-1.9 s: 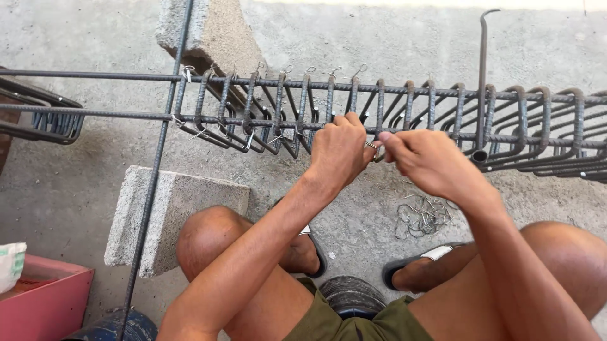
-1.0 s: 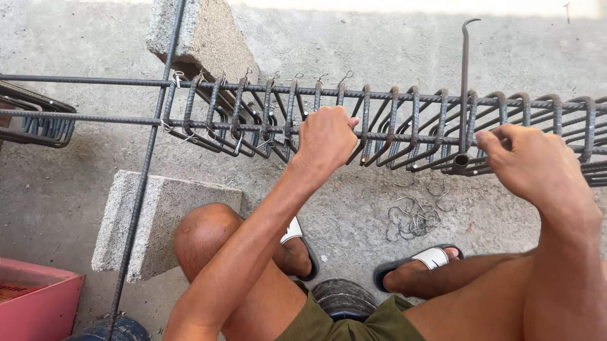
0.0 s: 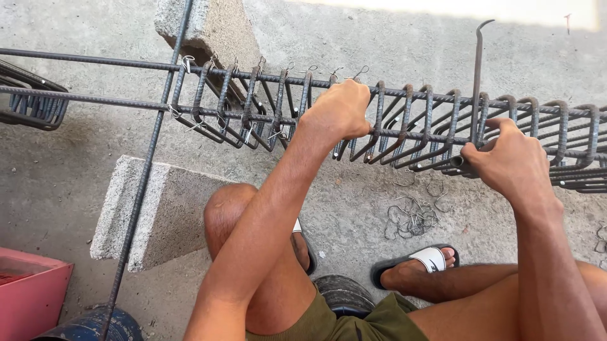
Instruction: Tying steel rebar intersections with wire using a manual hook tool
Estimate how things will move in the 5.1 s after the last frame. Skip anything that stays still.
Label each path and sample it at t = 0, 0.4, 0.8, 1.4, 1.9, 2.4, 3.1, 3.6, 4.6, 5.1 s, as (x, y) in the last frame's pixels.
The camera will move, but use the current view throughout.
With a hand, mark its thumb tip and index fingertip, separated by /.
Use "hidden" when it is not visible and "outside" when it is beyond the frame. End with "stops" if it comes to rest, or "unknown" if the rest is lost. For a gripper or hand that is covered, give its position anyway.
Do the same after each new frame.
steel hook tool with T-handle: (475, 99) (477, 105) (496, 114) (438, 194) (425, 195) (405, 210) (401, 209) (398, 209) (394, 209) (386, 205)
left hand: (348, 123)/(349, 120) (352, 118)/(353, 120) (367, 123)/(352, 113) (375, 127)/(360, 114) (370, 124)/(359, 117) (376, 124)/(356, 118) (375, 122)/(357, 109) (373, 119)/(358, 127) (370, 109)/(360, 115) (366, 110)/(359, 114)
right hand: (472, 150)/(496, 128) (472, 149)/(498, 124) (506, 157)/(526, 138) (500, 252)/(486, 214) (488, 253)/(469, 213) (441, 276)/(434, 241) (415, 298)/(424, 240) (419, 299)/(417, 244) (460, 271)/(403, 240) (437, 265)/(397, 242)

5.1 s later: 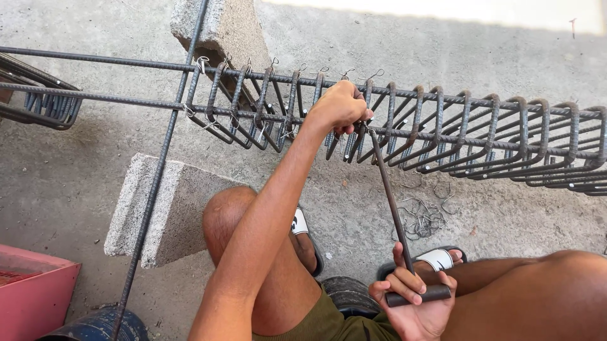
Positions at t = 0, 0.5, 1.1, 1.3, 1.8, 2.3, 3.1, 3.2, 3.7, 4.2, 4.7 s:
steel hook tool with T-handle: (393, 208) (393, 212) (393, 209) (389, 211) (396, 211) (443, 146) (433, 146) (433, 147) (406, 128) (377, 129) (382, 124)
left hand: (369, 115)/(362, 119) (370, 125)/(358, 125) (371, 119)/(363, 125) (369, 118)/(362, 125) (367, 118)/(360, 114) (367, 137)/(358, 128) (371, 143)/(357, 127) (378, 143)/(355, 120) (356, 120)/(354, 122) (361, 128)/(356, 128) (353, 126)/(349, 122)
right hand: (443, 268)/(402, 246) (442, 292)/(392, 252) (400, 265)/(393, 269) (393, 263)/(385, 263) (399, 262)/(391, 264) (464, 189)/(441, 188) (446, 189)/(428, 189) (447, 189)/(428, 187) (410, 168)/(407, 146) (383, 161)/(381, 146) (382, 163)/(384, 145)

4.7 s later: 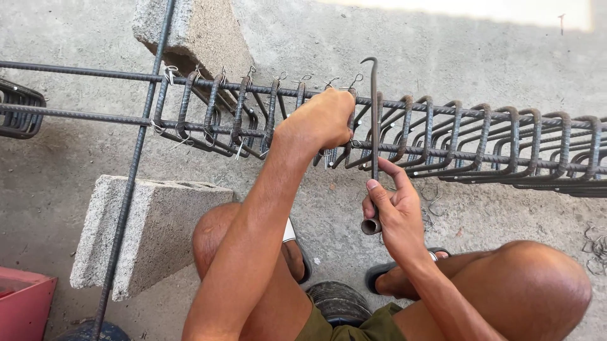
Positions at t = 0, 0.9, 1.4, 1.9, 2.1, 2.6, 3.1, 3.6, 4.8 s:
steel hook tool with T-handle: (375, 140) (364, 147) (373, 145) (372, 146) (383, 142) (343, 160) (346, 159) (356, 151) (386, 113)
left hand: (344, 137)/(340, 132) (333, 120)/(328, 119) (348, 131)/(341, 127) (349, 133)/(342, 129) (351, 131)/(344, 131) (322, 86)/(315, 96) (326, 93)/(315, 102) (327, 93)/(316, 101) (353, 141)/(345, 148)
right hand: (374, 183)/(377, 162) (370, 187)/(366, 167) (377, 183)/(374, 166) (380, 180)/(373, 164) (384, 180)/(381, 162) (338, 204)/(344, 180) (339, 205)/(347, 179) (347, 201)/(356, 174) (366, 159)/(368, 149)

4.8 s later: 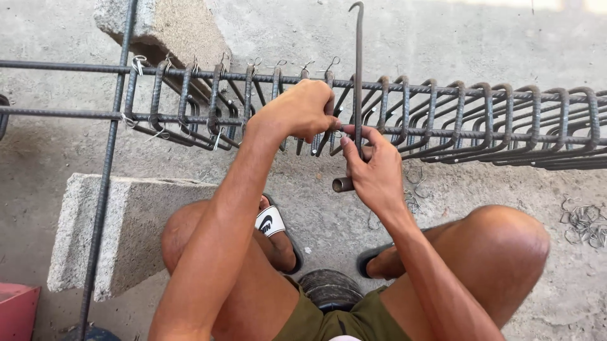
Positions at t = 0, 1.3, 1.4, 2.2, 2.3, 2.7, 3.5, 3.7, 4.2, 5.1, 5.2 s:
steel hook tool with T-handle: (358, 95) (361, 110) (356, 113) (354, 115) (356, 115) (363, 126) (414, 155) (378, 174) (380, 192) (384, 201) (385, 201)
left hand: (329, 125)/(321, 134) (337, 122)/(325, 119) (339, 125)/(326, 120) (339, 125)/(328, 123) (338, 123)/(328, 122) (336, 110)/(327, 114) (326, 122)/(319, 117) (323, 120)/(317, 117) (336, 125)/(324, 119) (339, 115)/(334, 116) (338, 115)/(335, 115)
right hand: (342, 142)/(343, 132) (345, 151)/(340, 153) (348, 152)/(339, 155) (354, 146)/(342, 148) (355, 147)/(344, 147) (363, 162)/(351, 162) (409, 197)/(402, 192) (387, 222)/(383, 216) (400, 239)/(401, 202) (404, 247)/(394, 211) (407, 245)/(395, 211)

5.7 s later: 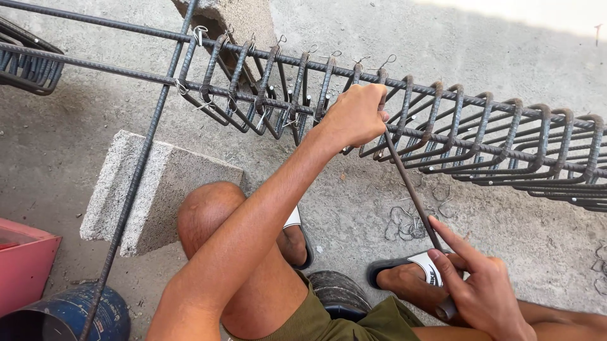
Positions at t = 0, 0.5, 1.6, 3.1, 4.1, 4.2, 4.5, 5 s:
steel hook tool with T-handle: (418, 207) (436, 198) (367, 138) (446, 114) (480, 102) (478, 104) (477, 110) (481, 106)
looped tie wire: (386, 128) hidden hidden (375, 118) stops
left hand: (385, 117)/(378, 116) (376, 131)/(368, 117) (345, 48)/(329, 58) (380, 156)/(355, 165) (399, 216)/(392, 216) (396, 215)/(392, 216) (405, 217)/(396, 214) (399, 222)/(399, 222)
right hand: (433, 260)/(433, 219) (449, 256)/(454, 217) (353, 187)/(358, 164) (436, 169)/(438, 144) (467, 157)/(480, 117) (464, 157)/(477, 117) (461, 154)/(472, 118) (459, 156)/(471, 118)

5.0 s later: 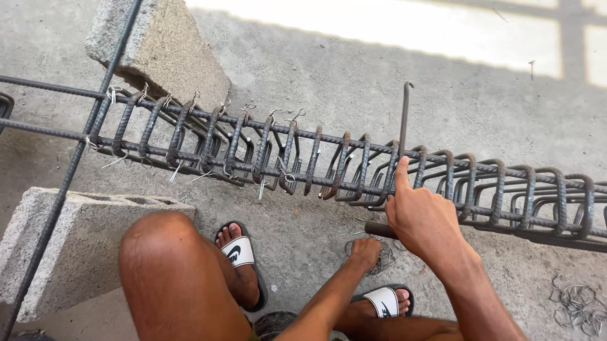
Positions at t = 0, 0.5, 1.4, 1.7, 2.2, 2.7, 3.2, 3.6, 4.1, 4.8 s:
short bent tie wire: hidden (376, 243) (373, 263) (376, 295) (365, 151) (381, 179) (373, 177) (368, 200) (363, 206) (366, 209)
left hand: (371, 254)/(371, 253) (386, 261)/(384, 258) (384, 270)/(382, 270) (384, 298)/(384, 299) (351, 154)/(354, 155) (375, 169)/(371, 185) (364, 168)/(358, 187) (354, 196)/(341, 216) (350, 205)/(324, 223) (367, 199)/(329, 219)
right hand: (390, 201)/(402, 161) (393, 198)/(405, 160) (401, 194)/(415, 154) (398, 190)/(412, 151) (377, 171)/(379, 144) (382, 193)/(383, 190) (365, 188)/(377, 199) (366, 211)/(370, 222) (368, 203)/(363, 242) (369, 207)/(373, 238)

